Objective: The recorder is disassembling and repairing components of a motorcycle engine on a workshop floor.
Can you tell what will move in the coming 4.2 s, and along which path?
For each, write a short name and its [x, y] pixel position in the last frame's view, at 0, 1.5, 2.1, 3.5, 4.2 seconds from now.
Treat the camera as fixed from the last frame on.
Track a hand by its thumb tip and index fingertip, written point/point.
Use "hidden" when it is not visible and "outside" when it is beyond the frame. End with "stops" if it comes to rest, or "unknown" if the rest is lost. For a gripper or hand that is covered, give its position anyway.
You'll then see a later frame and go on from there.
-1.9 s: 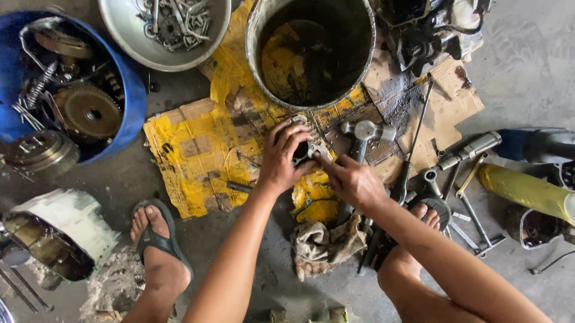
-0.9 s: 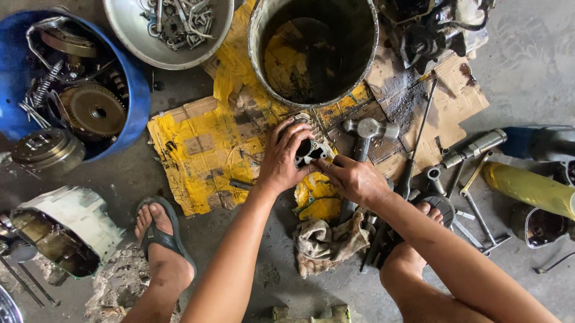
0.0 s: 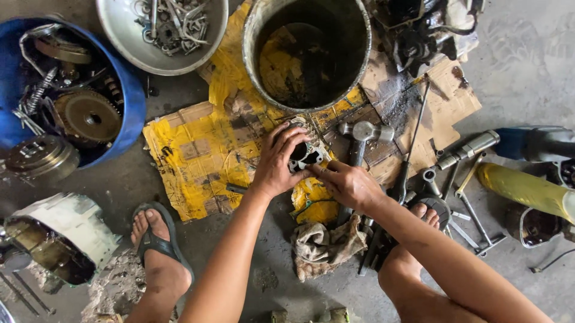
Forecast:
small metal scraper blade: [310, 167] [313, 150] [306, 168] [306, 166] [308, 162]
left hand: [319, 174]/[310, 138] [326, 158]/[305, 141] [318, 176]/[310, 136] [319, 173]/[306, 140] [319, 171]/[305, 140]
right hand: [326, 183]/[310, 170] [330, 167]/[324, 164] [322, 185]/[309, 171] [319, 183]/[309, 169] [322, 179]/[311, 161]

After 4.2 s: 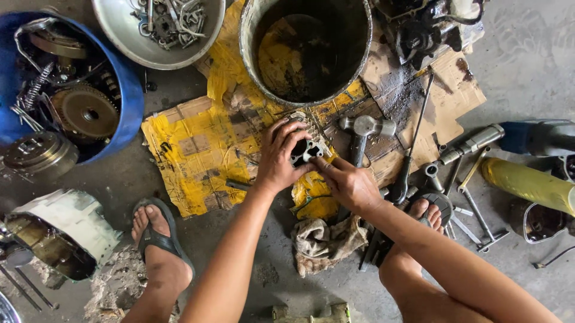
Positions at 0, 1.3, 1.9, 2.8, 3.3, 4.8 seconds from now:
right hand: [325, 176]/[314, 158] [320, 181]/[311, 163] [321, 180]/[311, 164] [323, 183]/[313, 165] [329, 179]/[316, 159] [335, 169]/[330, 168]

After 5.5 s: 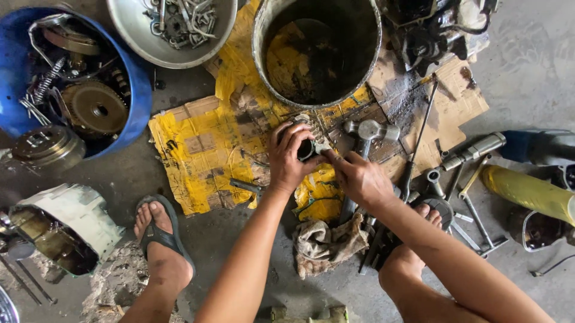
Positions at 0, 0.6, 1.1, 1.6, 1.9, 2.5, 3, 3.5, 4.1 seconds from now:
small metal scraper blade: [323, 151] [324, 167] [320, 163] [320, 161] [320, 160] [321, 156] [321, 160] [323, 156] [320, 161]
left hand: [333, 159]/[314, 139] [318, 169]/[316, 126] [329, 170]/[325, 125] [328, 170]/[324, 136] [329, 168]/[321, 135] [328, 162]/[319, 134] [331, 168]/[324, 138] [333, 163]/[320, 140] [334, 172]/[320, 125]
right hand: [338, 170]/[327, 156] [342, 183]/[332, 166] [331, 180]/[322, 162] [336, 179]/[322, 163] [337, 177]/[323, 160] [337, 177]/[327, 162] [338, 178]/[324, 166] [341, 174]/[336, 171] [336, 175]/[322, 163]

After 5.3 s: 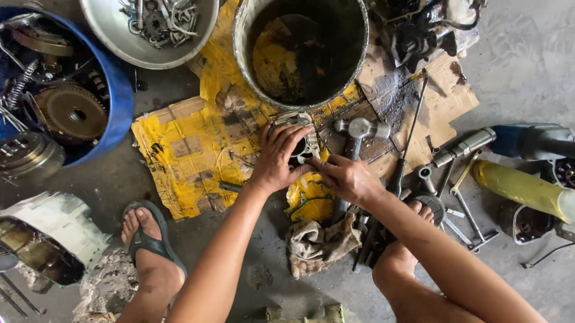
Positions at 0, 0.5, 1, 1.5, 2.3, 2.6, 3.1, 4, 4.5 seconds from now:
left hand: [321, 171]/[310, 126] [319, 167]/[313, 130] [321, 161]/[309, 131] [318, 165]/[312, 129] [317, 166]/[314, 130] [319, 164]/[313, 131] [319, 159]/[309, 133] [319, 164]/[309, 132] [322, 163]/[308, 133]
right hand: [325, 173]/[313, 166] [325, 174]/[316, 166] [328, 173]/[319, 162] [325, 176]/[311, 161] [324, 175]/[317, 168] [326, 174]/[320, 172] [327, 176]/[325, 171] [330, 167]/[315, 154] [325, 167]/[320, 163]

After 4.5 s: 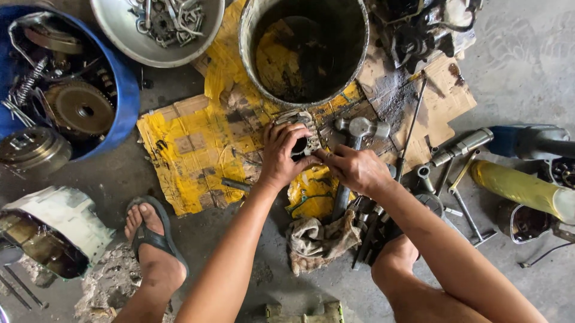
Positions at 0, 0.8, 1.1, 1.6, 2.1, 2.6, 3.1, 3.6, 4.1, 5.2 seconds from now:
left hand: [325, 161]/[312, 132] [318, 169]/[313, 130] [316, 168]/[312, 128] [317, 169]/[312, 129] [323, 162]/[313, 130] stops
right hand: [328, 165]/[323, 161] [324, 178]/[313, 160] [322, 177]/[311, 159] [319, 178]/[312, 167] [326, 173]/[318, 155] [327, 170]/[316, 155] [328, 174]/[319, 160] [329, 173]/[323, 160] [330, 176]/[324, 162] [326, 174]/[320, 158]

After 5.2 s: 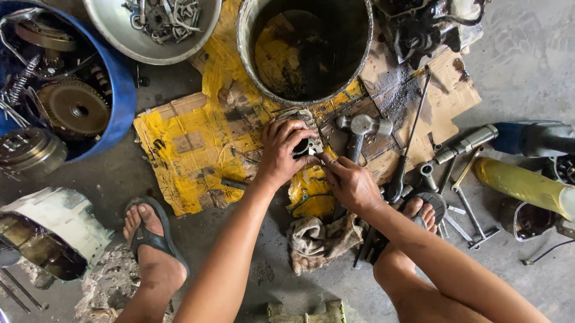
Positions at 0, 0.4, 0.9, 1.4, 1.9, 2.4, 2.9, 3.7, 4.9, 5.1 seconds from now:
left hand: [322, 159]/[317, 135] [323, 156]/[314, 136] [323, 159]/[314, 137] [323, 157]/[315, 135] [325, 158]/[314, 135] [323, 160]/[316, 135] [321, 158]/[313, 135] [324, 154]/[312, 132] [324, 173]/[319, 128] [323, 174]/[321, 130]
right hand: [326, 173]/[320, 156] [329, 174]/[321, 154] [331, 174]/[322, 156] [329, 173]/[321, 154] [328, 173]/[321, 155] [329, 171]/[322, 161] [331, 168]/[320, 157] [333, 165]/[321, 148] [335, 181]/[322, 168] [334, 181]/[331, 177]

